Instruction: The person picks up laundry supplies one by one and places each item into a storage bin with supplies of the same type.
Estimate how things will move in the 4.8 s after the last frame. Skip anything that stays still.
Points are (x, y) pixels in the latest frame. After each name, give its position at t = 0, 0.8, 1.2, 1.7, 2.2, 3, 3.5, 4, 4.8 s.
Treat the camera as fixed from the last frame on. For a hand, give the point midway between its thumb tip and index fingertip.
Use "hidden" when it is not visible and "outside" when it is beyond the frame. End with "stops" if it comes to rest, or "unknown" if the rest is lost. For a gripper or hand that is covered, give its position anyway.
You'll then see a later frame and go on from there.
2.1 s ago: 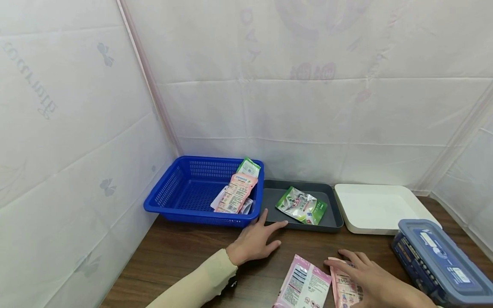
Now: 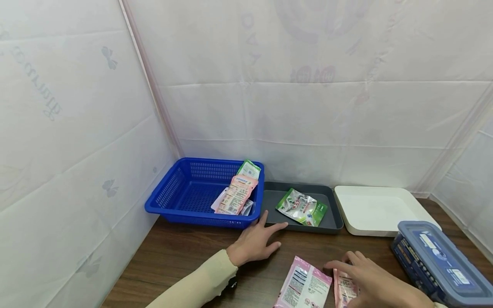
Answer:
salmon-pink detergent pouch: (350, 291) (356, 292) (359, 291) (362, 289) (367, 288) (371, 286) (372, 285) (369, 277) (363, 258)
right hand: (327, 289) (334, 283) (336, 275) (338, 267) (347, 268) (348, 269) (353, 266) (353, 258) (353, 240)

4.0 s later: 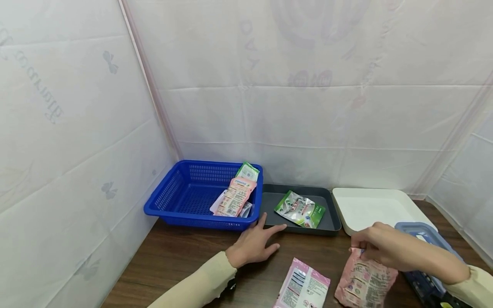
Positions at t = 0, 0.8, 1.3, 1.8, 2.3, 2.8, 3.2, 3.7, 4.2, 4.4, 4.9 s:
salmon-pink detergent pouch: (367, 277) (361, 258) (359, 250) (353, 240) (342, 229) (337, 222) (334, 217) (327, 212) (320, 205) (315, 204) (306, 198)
right hand: (350, 258) (351, 240) (350, 233) (349, 223) (339, 215) (332, 208) (327, 203) (324, 196) (317, 190) (313, 188) (306, 185)

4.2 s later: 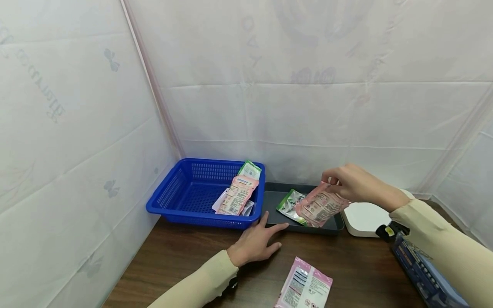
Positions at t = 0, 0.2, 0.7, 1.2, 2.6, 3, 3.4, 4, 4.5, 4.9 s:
salmon-pink detergent pouch: (322, 204) (318, 203) (308, 197) (302, 195) (303, 197) (302, 199) stops
right hand: (319, 189) (316, 187) (308, 183) (301, 182) (308, 182) (310, 186) (311, 186) (312, 193) (308, 194) (307, 194)

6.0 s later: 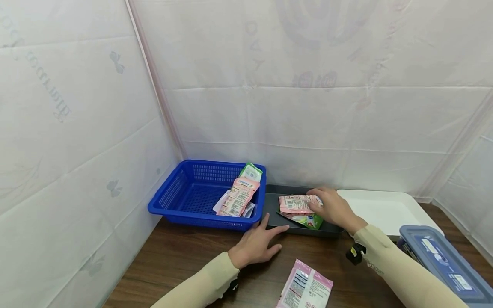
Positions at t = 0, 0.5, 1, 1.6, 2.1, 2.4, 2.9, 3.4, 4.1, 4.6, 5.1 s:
right hand: (303, 200) (299, 211) (296, 223) (295, 238) (293, 247) (291, 252) (289, 270) (291, 289) (293, 298) stops

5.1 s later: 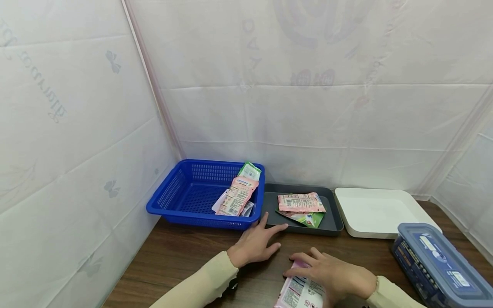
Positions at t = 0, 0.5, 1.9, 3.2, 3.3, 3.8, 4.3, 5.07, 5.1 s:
pink and white detergent pouch: (303, 291) (303, 291) (301, 288) (300, 286) (300, 286) (300, 283) (301, 281) (304, 273) (304, 272)
right hand: (292, 298) (292, 299) (296, 291) (301, 287) (300, 287) (301, 283) (303, 279) (307, 270) (308, 270)

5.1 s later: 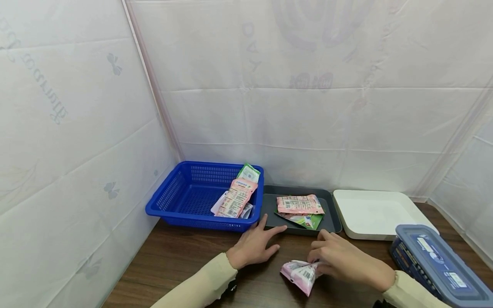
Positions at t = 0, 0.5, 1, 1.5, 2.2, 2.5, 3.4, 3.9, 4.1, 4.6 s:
pink and white detergent pouch: (303, 274) (307, 259) (307, 249) (306, 238) (306, 224) (306, 223) (307, 218) (308, 215) (308, 214) (307, 210)
right hand: (307, 271) (310, 255) (312, 246) (310, 236) (311, 223) (311, 221) (311, 218) (313, 216) (313, 214) (311, 212)

